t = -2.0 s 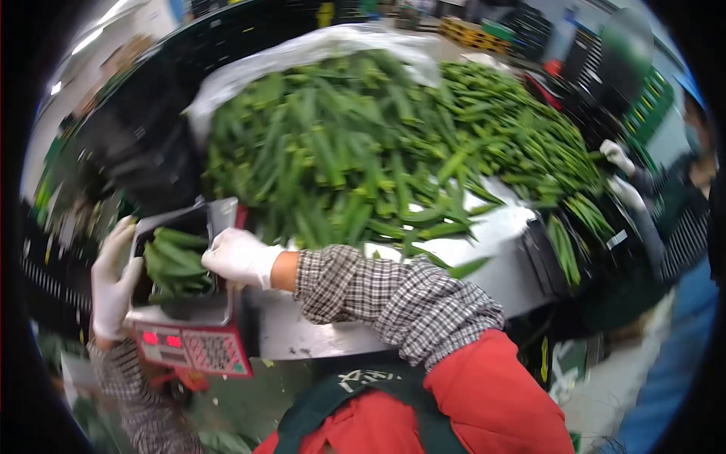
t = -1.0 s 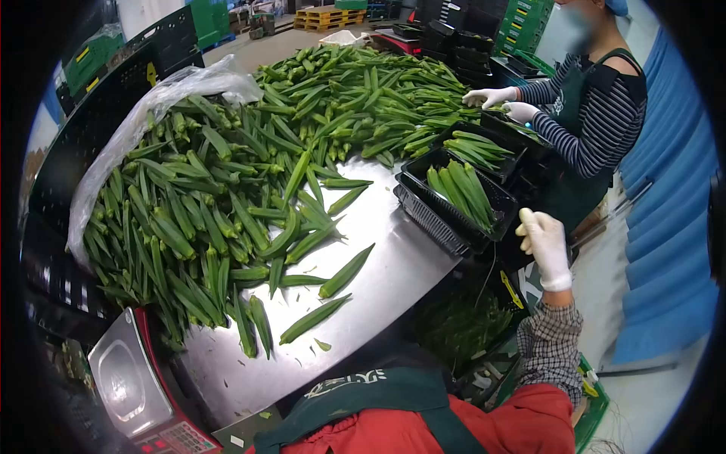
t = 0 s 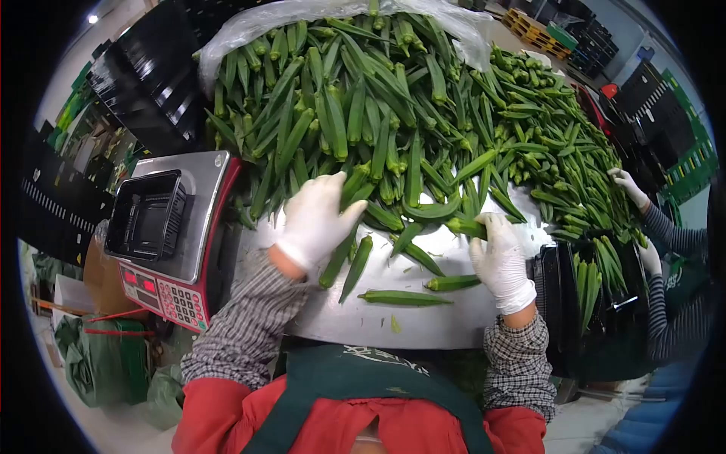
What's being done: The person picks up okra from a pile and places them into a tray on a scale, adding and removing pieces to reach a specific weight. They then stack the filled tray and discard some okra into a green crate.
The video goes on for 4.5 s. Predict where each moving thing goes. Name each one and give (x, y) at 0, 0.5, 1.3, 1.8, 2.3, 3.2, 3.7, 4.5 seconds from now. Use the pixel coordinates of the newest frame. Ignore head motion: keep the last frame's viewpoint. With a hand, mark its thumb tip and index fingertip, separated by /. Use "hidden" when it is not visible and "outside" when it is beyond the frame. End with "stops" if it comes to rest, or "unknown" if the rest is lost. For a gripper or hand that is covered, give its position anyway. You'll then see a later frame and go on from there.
bunch of okra: (354, 187) (301, 147) (327, 103) (317, 131) (325, 208) (168, 215) (143, 223) (143, 223)
okra pod: (466, 227) (441, 185) (356, 101) (369, 128) (364, 217) (189, 145) (159, 210) (159, 210)
left hand: (359, 207)/(340, 177) (311, 160)/(307, 147) (340, 116)/(311, 88) (323, 142)/(302, 113) (308, 181)/(319, 161) (136, 201)/(138, 181) (100, 216)/(95, 199) (368, 282)/(373, 260)
right hand: (476, 240)/(478, 222) (428, 188)/(432, 172) (344, 114)/(369, 102) (354, 134)/(368, 116) (329, 208)/(330, 176) (130, 170)/(144, 184) (147, 167)/(155, 148) (396, 212)/(395, 215)

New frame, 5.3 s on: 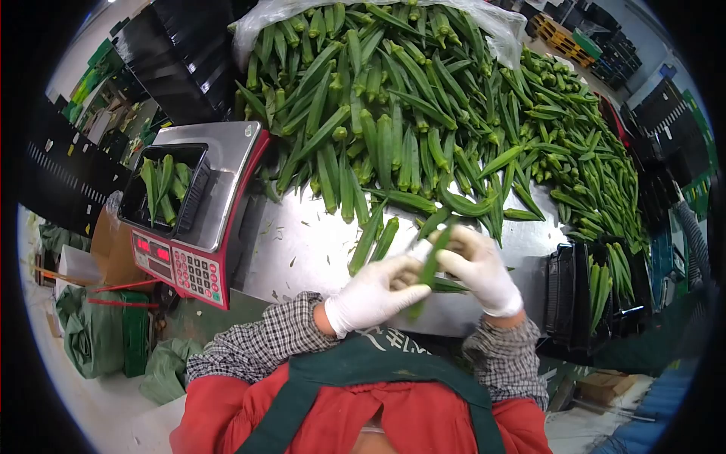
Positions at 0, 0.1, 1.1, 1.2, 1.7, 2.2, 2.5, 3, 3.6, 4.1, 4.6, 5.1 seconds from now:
okra pod: (431, 267) (464, 287) hidden hidden hidden hidden hidden hidden hidden hidden hidden hidden
pair of okra pods: hidden hidden (382, 219) (368, 226) (164, 196) (147, 217) stops
okra pod: hidden hidden hidden hidden hidden hidden hidden hidden (341, 121) (146, 172) (144, 180) (144, 180)
left hand: (422, 289)/(421, 268) (426, 296)/(426, 271) (347, 249)/(345, 224) (339, 258)/(334, 219) (134, 217)/(114, 179) (97, 214)/(96, 169) (113, 219)/(111, 178) (105, 207)/(104, 175) (154, 278)/(148, 254) (135, 299)/(132, 285) (115, 291)/(115, 279) (122, 287)/(123, 275)
right hand: (446, 258)/(441, 246) (474, 276)/(471, 261) (393, 231)/(383, 205) (360, 243)/(347, 217) (276, 236)/(257, 199) (311, 201)/(305, 194) (300, 206)/(299, 198) (365, 165)/(359, 153) (339, 128)/(340, 113) (136, 170)/(160, 153) (313, 154)/(317, 132) (329, 126)/(332, 119)

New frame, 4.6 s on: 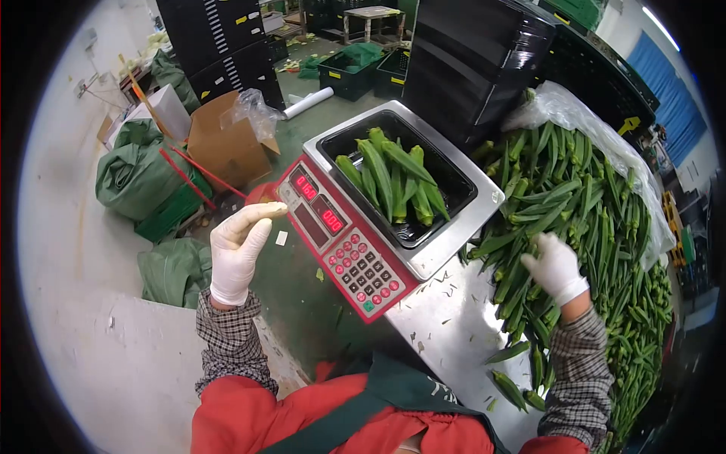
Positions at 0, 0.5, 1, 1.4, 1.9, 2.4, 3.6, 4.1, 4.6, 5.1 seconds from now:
black plastic tray: (397, 178) (397, 178) (397, 178) (397, 178) (397, 178) (402, 177) outside outside stops
bunch of okra: (394, 182) (394, 182) (394, 182) (394, 182) (394, 182) (400, 179) outside outside stops
okra pod: hidden hidden (546, 223) (448, 164) (437, 163) (418, 144) hidden hidden hidden hidden
left hand: (269, 223)/(278, 209) (280, 225)/(289, 213) (292, 227)/(300, 214) (295, 235)/(304, 224) (278, 208)/(288, 194) (366, 189)/(347, 132) (510, 7)/outside outside (468, 277)/(483, 250) (536, 345)/(531, 342)
right hand: (526, 258)/(537, 244) (547, 247)/(551, 243) (546, 234)/(544, 220) (435, 130)/(447, 131) (492, 173)/(489, 165) (441, 167)/(432, 163) unknown

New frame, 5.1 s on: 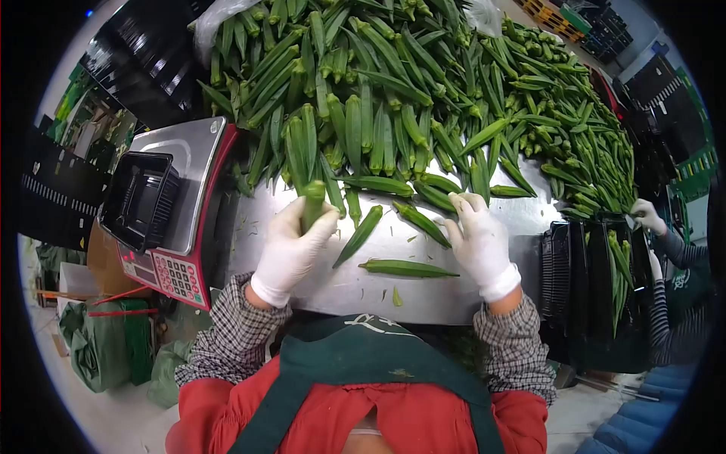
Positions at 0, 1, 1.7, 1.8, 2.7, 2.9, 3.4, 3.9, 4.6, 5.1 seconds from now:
bunch of okra: (313, 207) (289, 240) (303, 221) (299, 222) (307, 227) (312, 225) (300, 241) (256, 242) (244, 232) (100, 205)
few okra pods: hidden hidden hidden hidden hidden hidden hidden (345, 122) (307, 153) (111, 152)
left hand: (337, 217)/(336, 215) (279, 226)/(306, 205) (302, 214)/(321, 193) (304, 216)/(318, 191) (304, 209)/(329, 198) (309, 204)/(329, 190) (298, 227)/(324, 211) (240, 244)/(267, 219) (228, 231)/(255, 202) (97, 178)/(102, 157)
right hand: (450, 221)/(453, 201) (348, 125)/(378, 91) (344, 238)/(321, 223) (350, 240)/(330, 226) (353, 220)/(354, 207) (348, 214)/(349, 206) (333, 240)/(298, 215) (335, 139)/(346, 103) (287, 158)/(288, 131) (98, 165)/(100, 151)

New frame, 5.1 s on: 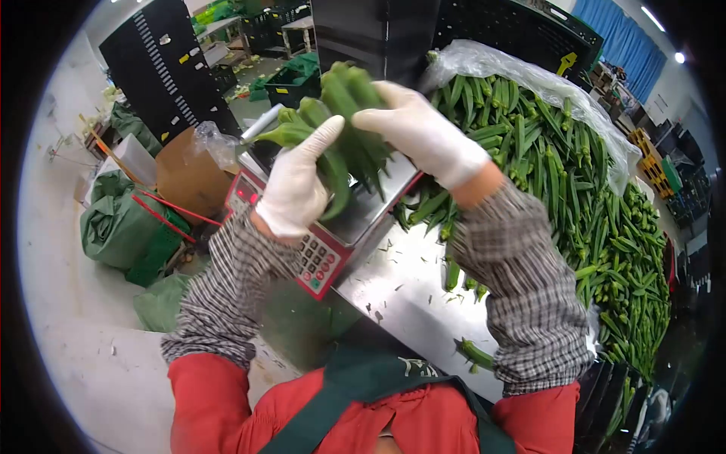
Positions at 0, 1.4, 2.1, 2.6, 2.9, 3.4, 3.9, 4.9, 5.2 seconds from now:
bunch of okra: (318, 148) (307, 168) stops
few okra pods: (356, 113) (332, 150) stops
okra pod: hidden (472, 250) (485, 241) (311, 136) (312, 160) hidden hidden hidden hidden
small okra pod: hidden hidden hidden (401, 300) (453, 294) hidden hidden hidden hidden
okra pod: hidden hidden hidden hidden hidden hidden hidden (418, 292) (319, 133)
left hand: (336, 123)/(343, 107) (349, 248)/(363, 241) (475, 272)/(473, 249) (289, 150)/(305, 124) (266, 123)/(290, 111) (279, 164)/(288, 147) (275, 144)/(288, 109) (371, 283)/(386, 256) (280, 128)/(300, 108)
right hand: (360, 118)/(350, 103) (472, 232)/(478, 235) (485, 214)/(483, 213) (411, 297)/(406, 289) (469, 294)/(457, 279) outside (517, 391)/(526, 373) (414, 296)/(403, 269) (439, 280)/(435, 259)

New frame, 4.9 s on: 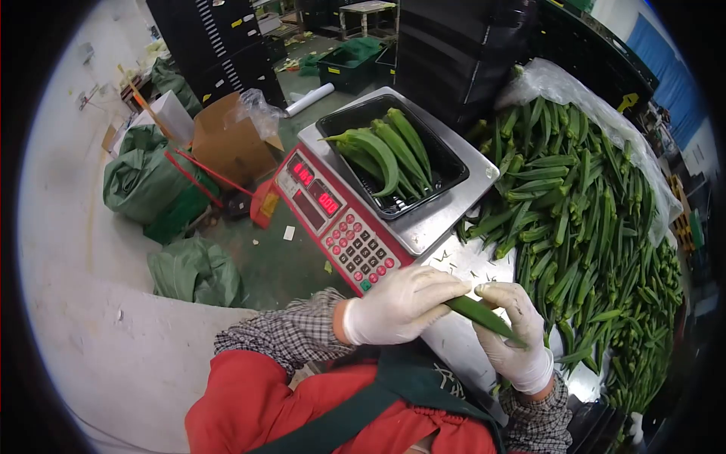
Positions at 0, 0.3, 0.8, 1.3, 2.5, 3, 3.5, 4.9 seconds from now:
black plastic tray: (392, 155) (392, 155) (392, 155) (404, 160) (596, 417) stops
black plastic tray: hidden hidden hidden hidden hidden outside (454, 166) (454, 166)
bunch of okra: (377, 159) (377, 159) (377, 159) (389, 159) (570, 419) (570, 419) hidden hidden
few okra pods: (406, 144) (406, 144) (406, 144) (414, 146) (574, 423) (574, 423) hidden hidden
okra pod: (481, 317) (413, 128) (407, 137) (413, 140) hidden hidden hidden hidden
bunch of okra: hidden hidden hidden hidden hidden hidden (586, 286) (503, 291)
left hand: (441, 302)/(465, 278) (367, 113)/(396, 95) (300, 80)/(316, 62) (353, 143)/(352, 139) (504, 6)/outside outside (455, 242)/(472, 204) (503, 279)/(516, 278)
right hand: (480, 322)/(481, 295) (503, 307)/(505, 287) (497, 256)/(496, 247) (443, 182)/(439, 210) outside (547, 427)/(545, 424) (579, 295)/(585, 297) (560, 255)/(570, 252)

